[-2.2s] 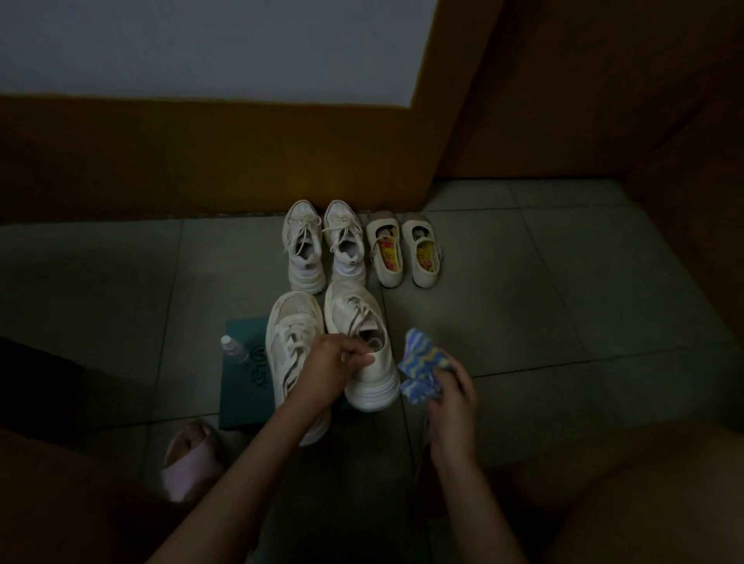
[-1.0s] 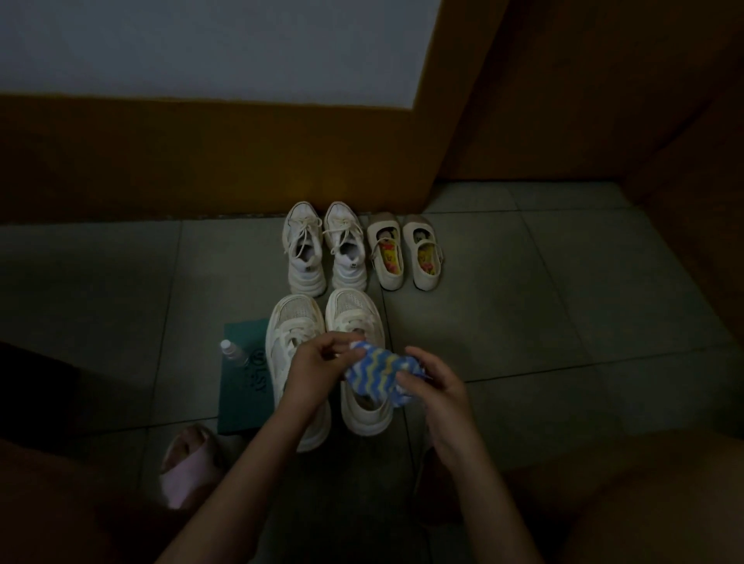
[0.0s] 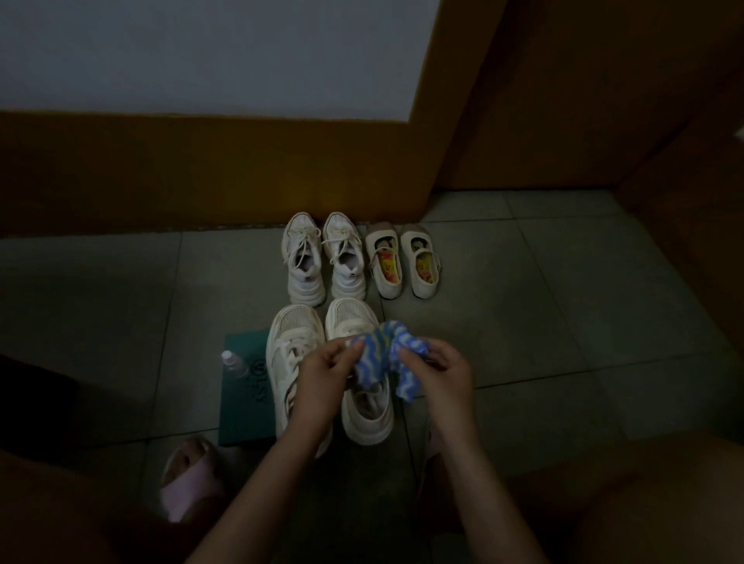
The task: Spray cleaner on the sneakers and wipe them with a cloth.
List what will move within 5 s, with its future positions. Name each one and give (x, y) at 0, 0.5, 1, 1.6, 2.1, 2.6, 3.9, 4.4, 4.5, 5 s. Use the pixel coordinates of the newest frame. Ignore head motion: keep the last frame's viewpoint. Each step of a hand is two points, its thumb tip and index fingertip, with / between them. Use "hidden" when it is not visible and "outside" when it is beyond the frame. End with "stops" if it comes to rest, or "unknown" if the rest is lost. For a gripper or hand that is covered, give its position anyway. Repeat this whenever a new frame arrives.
blue zigzag-patterned cloth: (389, 356) (372, 361) (380, 365) (383, 361) (401, 294) (340, 288) (393, 385) (392, 378) (392, 376) (390, 368)
white mesh platform sneaker: (359, 371) (359, 371) (359, 371) (359, 371) (359, 360) (358, 351) (360, 360) stops
left hand: (360, 343)/(371, 341) (347, 342)/(360, 339) (342, 344)/(347, 337) (379, 358)/(382, 345) (372, 349)/(337, 327) (367, 355)/(334, 333) (364, 352)/(341, 339) (364, 352)/(331, 339) (366, 353)/(333, 340) (354, 314)/(356, 317)
right hand: (397, 351)/(406, 342) (396, 353)/(403, 333) (390, 358)/(393, 347) (386, 348)/(389, 334) (393, 288)/(394, 289) (335, 294)/(331, 288) (390, 389)/(388, 376) unknown

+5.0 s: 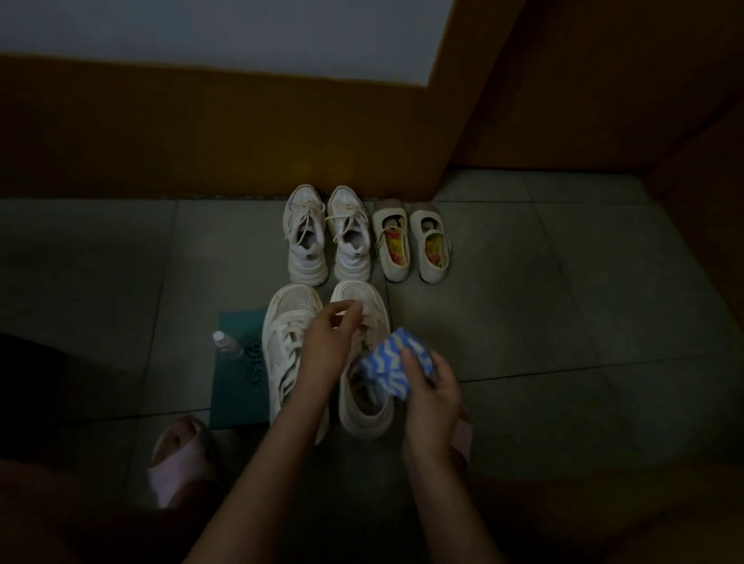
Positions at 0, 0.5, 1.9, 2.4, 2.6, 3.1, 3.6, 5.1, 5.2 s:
blue zigzag-patterned cloth: (395, 362) (313, 291) (359, 294) (366, 361) (372, 384) (379, 424) (366, 425) (348, 279) (343, 269)
left hand: (357, 301)/(360, 303) (307, 277)/(301, 277) (360, 305)/(365, 297) (364, 376)/(367, 360) (376, 403)/(379, 383) (387, 447)/(385, 421) (358, 416)/(355, 406) (308, 353)/(274, 334) (295, 353)/(266, 337)
right hand: (403, 350)/(409, 344) (334, 346)/(383, 307) (377, 342)/(383, 327) (379, 340)/(381, 329) (377, 342)/(379, 331) (372, 343)/(376, 330) (363, 344)/(381, 318) (341, 274)/(349, 264) (337, 266)/(344, 261)

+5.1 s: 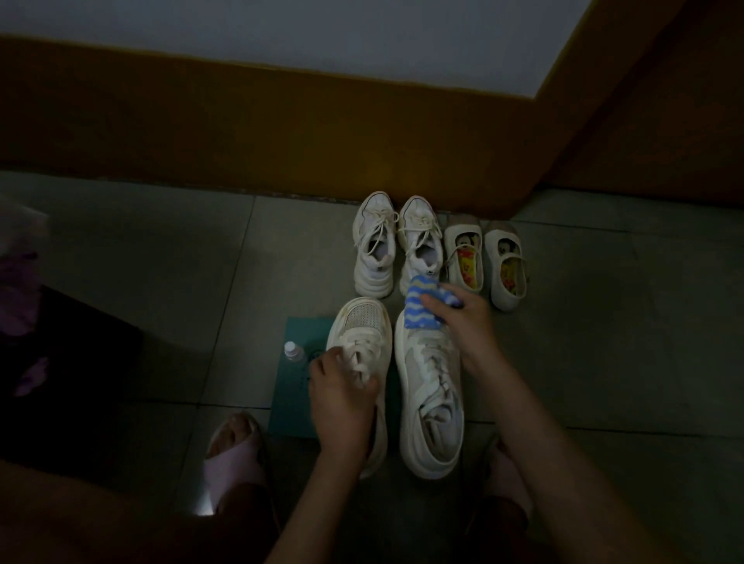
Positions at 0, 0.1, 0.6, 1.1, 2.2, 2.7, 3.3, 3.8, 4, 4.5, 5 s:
blue zigzag-patterned cloth: (427, 303) (421, 291) (348, 279) (358, 287) (392, 326) (369, 296) (376, 357) (370, 323) (372, 346) (374, 407) (373, 429)
left hand: (376, 376)/(342, 350) (363, 375)/(334, 353) (350, 373)/(329, 355) (339, 372)/(328, 359) (335, 371)/(329, 365) (332, 371)/(327, 367) (333, 371)/(329, 365) (333, 369)/(328, 365) (335, 369)/(329, 365) (336, 370)/(330, 365) (343, 370)/(330, 362)
right hand: (421, 298)/(428, 286) (417, 288)/(423, 283) (349, 282)/(347, 284) (355, 287)/(346, 281) (388, 322)/(378, 314) (355, 296)/(359, 299) (365, 359)/(362, 352) (370, 329)/(360, 317) (369, 351)/(361, 339) (364, 402)/(361, 389) (362, 422)/(358, 410)

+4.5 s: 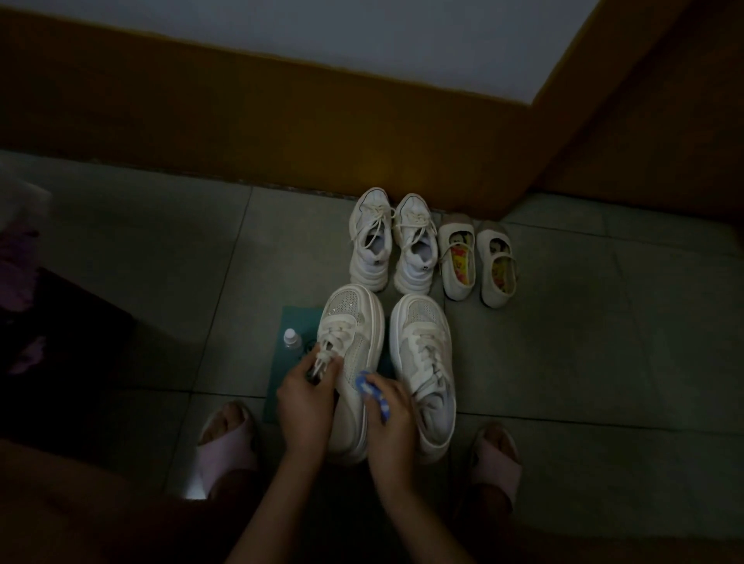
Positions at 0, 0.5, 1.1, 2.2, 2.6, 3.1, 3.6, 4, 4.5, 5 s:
blue zigzag-patterned cloth: (372, 393) (372, 413) (375, 430) (376, 409) (368, 327) (354, 371) (361, 434) (372, 436) (367, 445) (360, 383)
right hand: (363, 388)/(359, 376) (361, 406)/(357, 395) (371, 416)/(367, 407) (371, 402)/(371, 383) (369, 322)/(361, 310) (363, 388)/(347, 354) (357, 446)/(353, 409) (372, 416)/(371, 407) (349, 441)/(347, 426) (347, 382)/(344, 367)

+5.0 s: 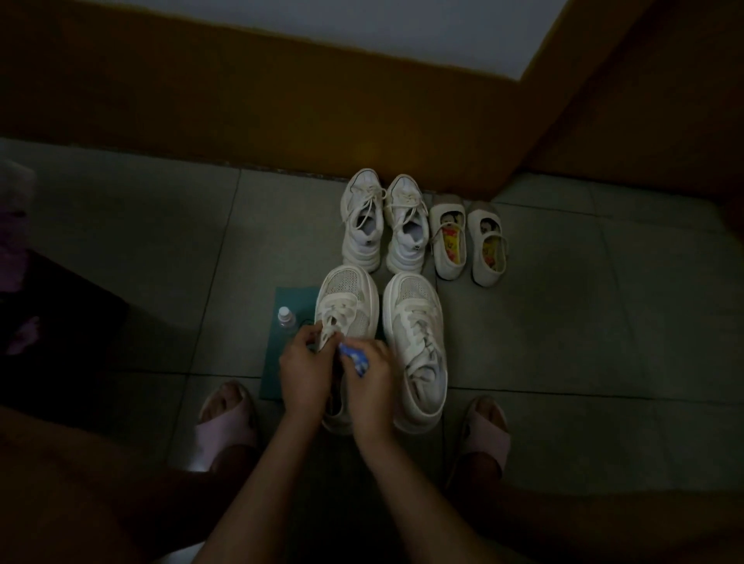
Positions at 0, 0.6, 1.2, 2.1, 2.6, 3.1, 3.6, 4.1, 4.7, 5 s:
blue zigzag-patterned cloth: (355, 357) (372, 440) (352, 323) (359, 256) (357, 263) (344, 296) (366, 253) (360, 274) (334, 320) (330, 347)
left hand: (333, 333)/(330, 330) (346, 332)/(328, 325) (344, 299)/(355, 302) (361, 257)/(363, 251) (357, 263)/(355, 262) (343, 298)/(344, 292) (367, 252)/(369, 251) (358, 279)/(358, 273) (336, 320)/(336, 317) (330, 342)/(334, 338)
right hand: (342, 357)/(339, 343) (355, 436)/(357, 425) (361, 314)/(350, 293) (337, 324)/(371, 285) (353, 329)/(379, 291) (358, 328)/(378, 291) (361, 325)/(380, 291) (363, 324)/(378, 291) (355, 326)/(373, 292) (357, 326)/(374, 293)

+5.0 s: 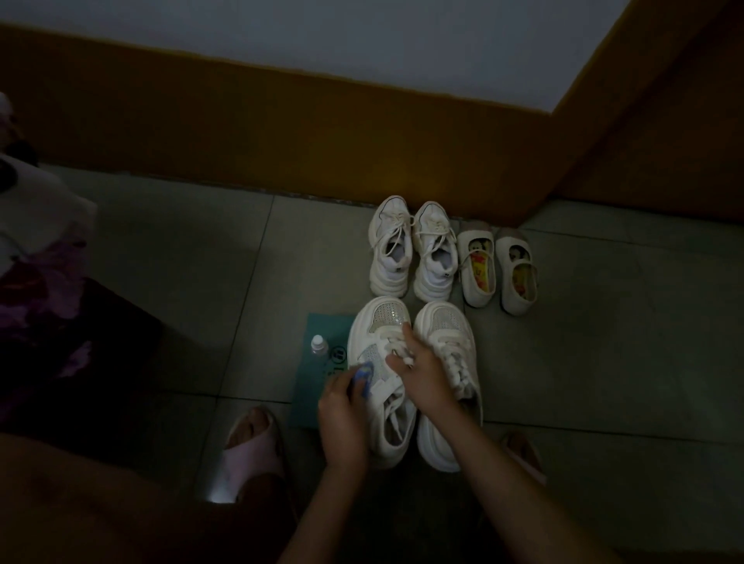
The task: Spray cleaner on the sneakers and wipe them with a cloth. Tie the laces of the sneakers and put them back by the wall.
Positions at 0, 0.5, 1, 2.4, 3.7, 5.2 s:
blue zigzag-patterned cloth: (363, 378) (370, 472) (379, 523) (347, 528) (347, 467) (347, 467)
left hand: (362, 372)/(365, 368) (369, 429)/(369, 428) (377, 460)/(377, 460) (354, 447)/(355, 458) (363, 398)/(363, 391) (382, 370)/(395, 359)
right hand: (388, 355)/(405, 322) (383, 354)/(402, 321) (382, 357)/(401, 323) (380, 358)/(401, 325) (400, 422)/(399, 403) (429, 333)/(425, 349)

